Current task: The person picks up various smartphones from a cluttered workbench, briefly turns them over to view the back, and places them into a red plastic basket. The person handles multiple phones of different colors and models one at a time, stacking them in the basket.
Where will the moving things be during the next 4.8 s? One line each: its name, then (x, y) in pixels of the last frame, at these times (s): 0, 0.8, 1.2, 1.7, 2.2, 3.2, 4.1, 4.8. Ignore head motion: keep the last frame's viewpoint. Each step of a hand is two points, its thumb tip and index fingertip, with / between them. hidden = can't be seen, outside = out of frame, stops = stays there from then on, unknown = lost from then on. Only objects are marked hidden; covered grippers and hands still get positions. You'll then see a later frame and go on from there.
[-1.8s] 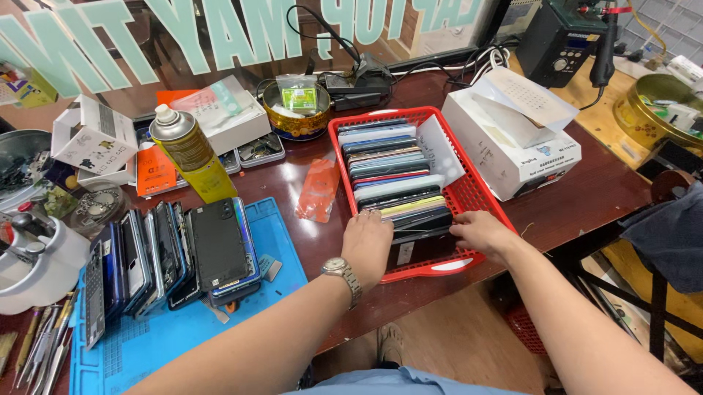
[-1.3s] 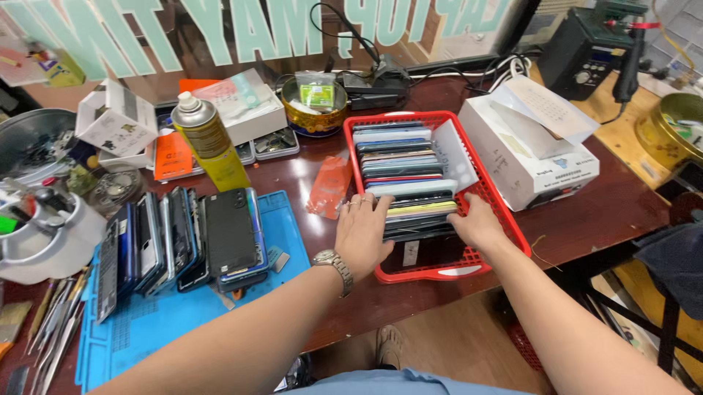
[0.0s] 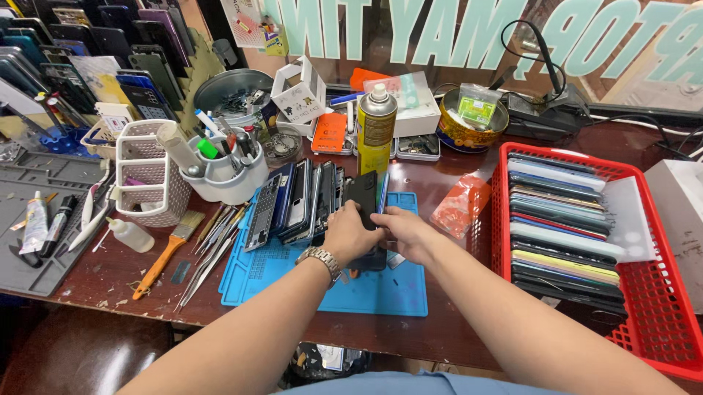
stack of black and iridescent blue phone housings: (366, 202) (470, 203) (468, 206) (466, 205) (474, 203) (457, 202) (477, 202) (477, 198)
left hand: (386, 233)/(356, 207) (442, 221)/(436, 179) (488, 204)/(483, 206) (449, 188)/(472, 207) (430, 175)/(475, 204) (438, 188)/(456, 202) (469, 206)/(464, 196) (447, 186)/(458, 194)
right hand: (372, 215)/(372, 217) (492, 208)/(473, 206) (488, 207)/(472, 205) (482, 208)/(488, 190) (527, 200)/(519, 180) (464, 216)/(452, 216) (519, 212)/(530, 195) (509, 214)/(511, 200)

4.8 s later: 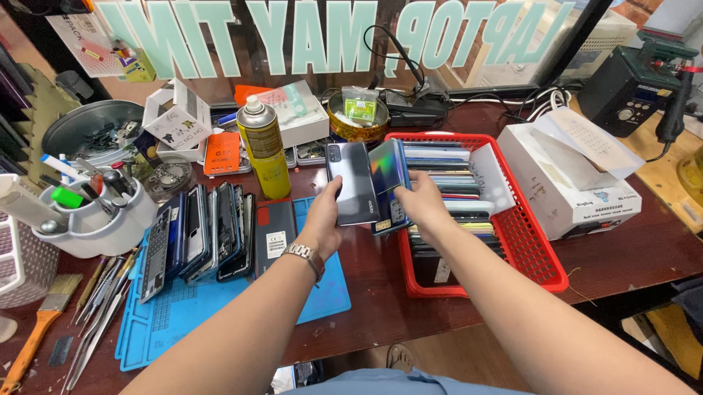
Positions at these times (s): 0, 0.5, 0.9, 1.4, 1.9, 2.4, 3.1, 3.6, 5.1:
stack of black and iridescent blue phone housings: (367, 184) (366, 195) (394, 196) (467, 248) (457, 264) stops
stack of dark gray and red phone housings with barcode sticker: (275, 236) (275, 236) (275, 236) (275, 236) (275, 236) (275, 236) (273, 240) (280, 225) (384, 173)
left hand: (338, 180)/(352, 186) (358, 194)/(332, 178) (357, 182)/(377, 187) (449, 255)/(446, 230) (449, 274)/(456, 230) (444, 247)/(446, 205) (250, 243)/(253, 243) (246, 224)/(245, 220) (338, 158)/(354, 154)
right hand: (395, 192)/(396, 180) (376, 195)/(382, 178) (405, 206)/(403, 180) (484, 269)/(474, 254) (492, 248)/(501, 246) (463, 206)/(483, 186) (297, 244)/(298, 247) (302, 235)/(295, 229) (406, 172)/(381, 178)

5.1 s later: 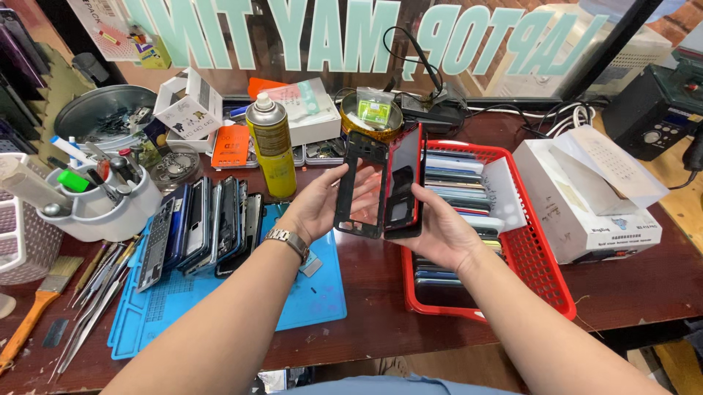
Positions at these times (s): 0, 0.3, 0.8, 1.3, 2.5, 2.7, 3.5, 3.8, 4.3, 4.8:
stack of dark gray and red phone housings with barcode sticker: (390, 184) (398, 179) (385, 190) (377, 195) (479, 291) (477, 289) (565, 244) (548, 235) (539, 209) (534, 229)
left hand: (346, 163)/(362, 160) (341, 158)/(352, 155) (354, 174)/(371, 170) (369, 181)/(370, 182) (460, 280)/(464, 265) (446, 292)/(453, 276) (520, 235)/(513, 220) (521, 254)/(524, 236) (522, 204)/(515, 192) (517, 218)/(512, 215)
right hand: (414, 184)/(388, 187) (417, 182)/(394, 182) (412, 188)/(392, 196) (367, 213)/(399, 183) (497, 280)/(499, 259) (502, 288)/(503, 265) (558, 249)/(567, 238) (545, 238)/(561, 228) (543, 231)/(554, 218) (536, 241)/(545, 226)

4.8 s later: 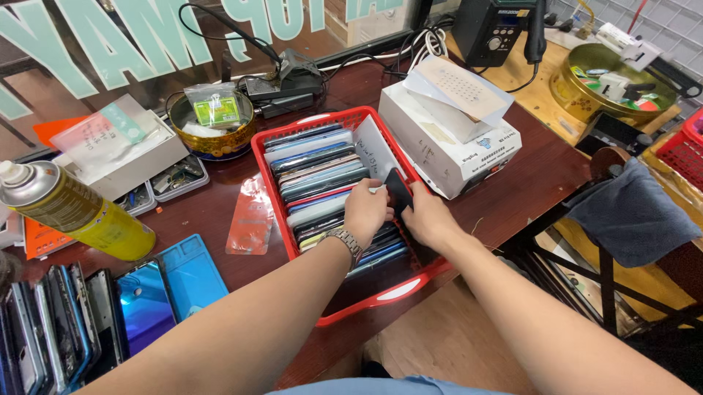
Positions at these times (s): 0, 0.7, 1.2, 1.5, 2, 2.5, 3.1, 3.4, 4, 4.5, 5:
stack of dark gray and red phone housings with barcode sticker: (399, 197) (412, 231) stops
stack of purple-teal and dark Oppo phone housings: (144, 306) (144, 306) (144, 306) (144, 306) (159, 312) (139, 286) (153, 256) (168, 250) (255, 227) (347, 199) (450, 172)
left hand: (383, 190)/(382, 185) (392, 198)/(396, 173) (325, 196)/(327, 184) (172, 265)/(171, 252) (95, 334)/(101, 316) (87, 289)/(115, 284) (79, 264)/(144, 244) (96, 253)/(167, 236) (201, 211)/(246, 207) (309, 165)/(345, 165) (396, 189)/(399, 179)
right hand: (406, 208)/(412, 188) (423, 210)/(422, 193) (325, 187)/(330, 180) (202, 245)/(204, 243) (158, 318)/(169, 311) (106, 320)/(122, 293) (113, 324)/(152, 233) (145, 306)/(172, 219) (261, 240)/(250, 222) (373, 189)/(349, 196) (462, 162)/(455, 165)

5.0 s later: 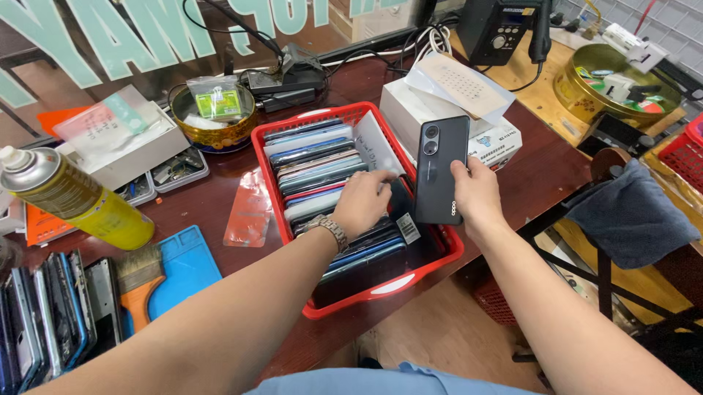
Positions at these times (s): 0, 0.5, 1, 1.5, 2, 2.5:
stack of dark gray and red phone housings with barcode sticker: (411, 223) (423, 229) (413, 233) (416, 232) (399, 242) (377, 254)
stack of purple-teal and dark Oppo phone housings: (442, 171) (467, 180) (426, 195) (419, 208) (406, 226) (390, 248)
left hand: (388, 187)/(393, 177) (408, 210)/(422, 193) (402, 209)/(407, 203) (401, 222)/(411, 191) (349, 211)/(346, 182) (140, 283)/(129, 260)
right hand: (454, 161)/(447, 165) (479, 173)/(474, 178) (434, 192)/(437, 193) (432, 214)/(428, 203) (351, 200)/(356, 190) (171, 268)/(175, 265)

